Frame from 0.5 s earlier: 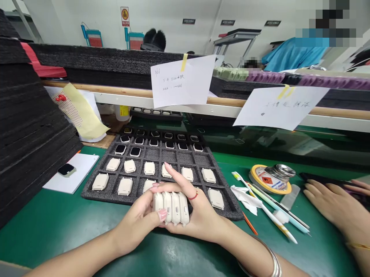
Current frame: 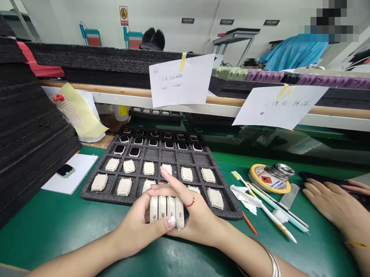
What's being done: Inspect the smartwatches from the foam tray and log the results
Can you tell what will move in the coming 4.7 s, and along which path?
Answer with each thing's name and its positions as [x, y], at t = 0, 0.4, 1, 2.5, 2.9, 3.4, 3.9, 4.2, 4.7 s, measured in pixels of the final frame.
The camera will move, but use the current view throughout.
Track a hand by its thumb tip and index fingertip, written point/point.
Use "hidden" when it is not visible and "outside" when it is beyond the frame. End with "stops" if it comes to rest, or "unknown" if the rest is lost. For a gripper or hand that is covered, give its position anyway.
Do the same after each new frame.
cream smartwatch: [180, 212] [176, 215] [174, 210] [178, 217] [183, 220] [172, 218] [162, 207] [164, 215] [162, 219]
cream smartwatch: [171, 209] [168, 211] [166, 211] [170, 216] [174, 216] [161, 212] [151, 212] [151, 217] [146, 219]
cream smartwatch: [162, 209] [159, 212] [157, 214] [160, 216] [164, 212] [153, 207] [145, 213] [145, 218] [141, 219]
cream smartwatch: [154, 209] [151, 212] [147, 214] [151, 220] [155, 210] [145, 206] [139, 211] [140, 216] [136, 216]
left hand: [175, 215]/[171, 193] [179, 225]/[171, 194] [180, 228]/[173, 198] [171, 229]/[173, 192] [180, 246]/[157, 169] [170, 206]/[172, 200] [155, 191]/[168, 191] [154, 196]/[170, 198] [147, 199]/[172, 212]
right hand: [156, 228]/[163, 170] [154, 229]/[157, 176] [169, 253]/[166, 174] [149, 237]/[161, 170] [162, 225]/[175, 169] [156, 224]/[155, 172] [163, 221]/[172, 222] [193, 186]/[193, 192] [158, 237]/[161, 193]

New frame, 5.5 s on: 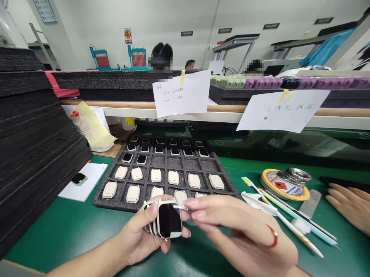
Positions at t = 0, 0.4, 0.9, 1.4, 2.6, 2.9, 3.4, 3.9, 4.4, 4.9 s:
cream smartwatch: [170, 220] [170, 221] [172, 219] [170, 216] [208, 166] stops
cream smartwatch: [157, 222] [158, 223] [164, 218] [159, 219] [167, 213] [166, 211] [165, 215] [164, 219] [161, 216] [167, 216]
cream smartwatch: [151, 222] [152, 223] [157, 211] [153, 220] [155, 216] [155, 215] [152, 217] [153, 221] [152, 222] [155, 217]
cream smartwatch: [147, 221] [147, 221] [153, 208] [149, 218] [150, 218] [149, 217] [147, 219] [148, 222] [147, 223] [149, 219]
left hand: [157, 201]/[175, 204] [158, 205]/[173, 204] [171, 207]/[175, 205] [159, 197]/[178, 212] [163, 190]/[170, 207] [163, 190]/[167, 209] [160, 192]/[174, 203] [161, 196]/[179, 209] [160, 195]/[173, 208] [159, 192]/[171, 206]
right hand: [198, 217]/[190, 215] [201, 251]/[168, 241] [168, 234]/[163, 202] [172, 231]/[167, 199] [168, 227]/[174, 224] [171, 218]/[172, 220] [201, 181]/[202, 190] [194, 199]/[188, 199] [180, 242]/[160, 239] [166, 240]/[166, 199]

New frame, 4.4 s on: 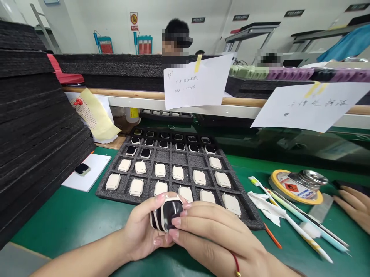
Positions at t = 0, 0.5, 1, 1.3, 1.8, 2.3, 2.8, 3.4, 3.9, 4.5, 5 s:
cream smartwatch: [172, 215] [178, 214] [176, 212] [194, 165] [196, 159] stops
cream smartwatch: [158, 218] [160, 212] [160, 214] [168, 206] [173, 210] [171, 210] [173, 210] [173, 214] [174, 213] [179, 222] [174, 216]
cream smartwatch: [153, 219] [155, 215] [156, 217] [159, 209] [162, 214] [157, 217] [159, 217] [159, 219] [159, 220] [166, 220] [158, 220]
left hand: [167, 190]/[180, 204] [167, 188]/[177, 202] [172, 187]/[182, 203] [176, 194]/[176, 195] [174, 190]/[186, 205] [163, 183]/[181, 208] [167, 183]/[186, 204] [166, 187]/[190, 205] [165, 186]/[184, 204] [174, 194]/[183, 214] [169, 188]/[183, 210]
right hand: [189, 241]/[169, 237] [173, 237]/[175, 196] [174, 227]/[169, 196] [191, 171]/[191, 161] [199, 166]/[190, 159] [171, 233]/[180, 219] [202, 188]/[205, 199] [207, 194]/[206, 193] [202, 247]/[180, 237] [171, 234]/[171, 201] [177, 226]/[171, 199]

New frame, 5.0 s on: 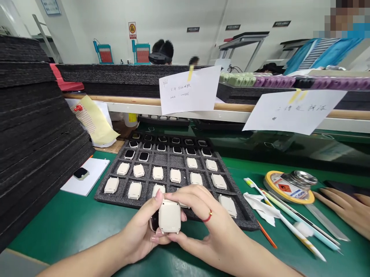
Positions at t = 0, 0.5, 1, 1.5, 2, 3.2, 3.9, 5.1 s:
cream smartwatch: [170, 217] [180, 158] [177, 160] stops
cream smartwatch: [155, 221] [162, 215] [167, 214] [170, 208] [172, 210] [170, 215] [172, 212] [163, 159]
left hand: [165, 190]/[179, 211] [176, 194]/[176, 205] [167, 186]/[181, 209] [166, 185]/[176, 203] [166, 186]/[179, 206] [163, 185]/[186, 203] [166, 192]/[179, 210] [177, 195]/[175, 210]
right hand: [173, 226]/[167, 200] [178, 162]/[178, 154] [178, 171]/[176, 172] [176, 213]/[177, 215] [173, 223]/[177, 225] [196, 198]/[196, 199] [173, 236]/[169, 220] [162, 165]/[163, 157]

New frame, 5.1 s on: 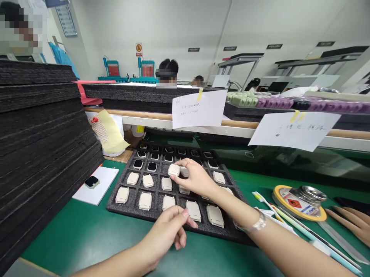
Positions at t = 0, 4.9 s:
left hand: [191, 207]/[189, 222] [202, 237]/[196, 213]
right hand: [173, 176]/[174, 167] [180, 232]/[171, 202]

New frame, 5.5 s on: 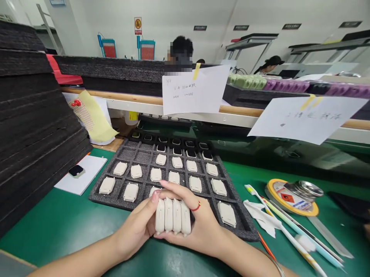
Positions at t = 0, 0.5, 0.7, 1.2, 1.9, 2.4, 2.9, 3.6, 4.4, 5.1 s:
stack of four cream smartwatches: [173, 216] [173, 219] [173, 219] [169, 217] [164, 214] [167, 214] [170, 219] [171, 220] [164, 221] [167, 229]
left hand: [165, 192]/[177, 199] [188, 250]/[177, 208] [190, 254]/[177, 209] [185, 235]/[174, 203] [183, 229]/[172, 199] [185, 233]/[174, 197] [154, 192]/[170, 191] [155, 194]/[170, 193] [186, 238]/[172, 199] [180, 239]/[178, 215]
right hand: [157, 241]/[162, 181] [159, 242]/[163, 180] [159, 241]/[163, 181] [157, 233]/[158, 183] [160, 221]/[160, 176] [158, 224]/[163, 176] [154, 240]/[163, 177] [154, 240]/[163, 177] [155, 250]/[163, 191] [174, 218]/[155, 186]

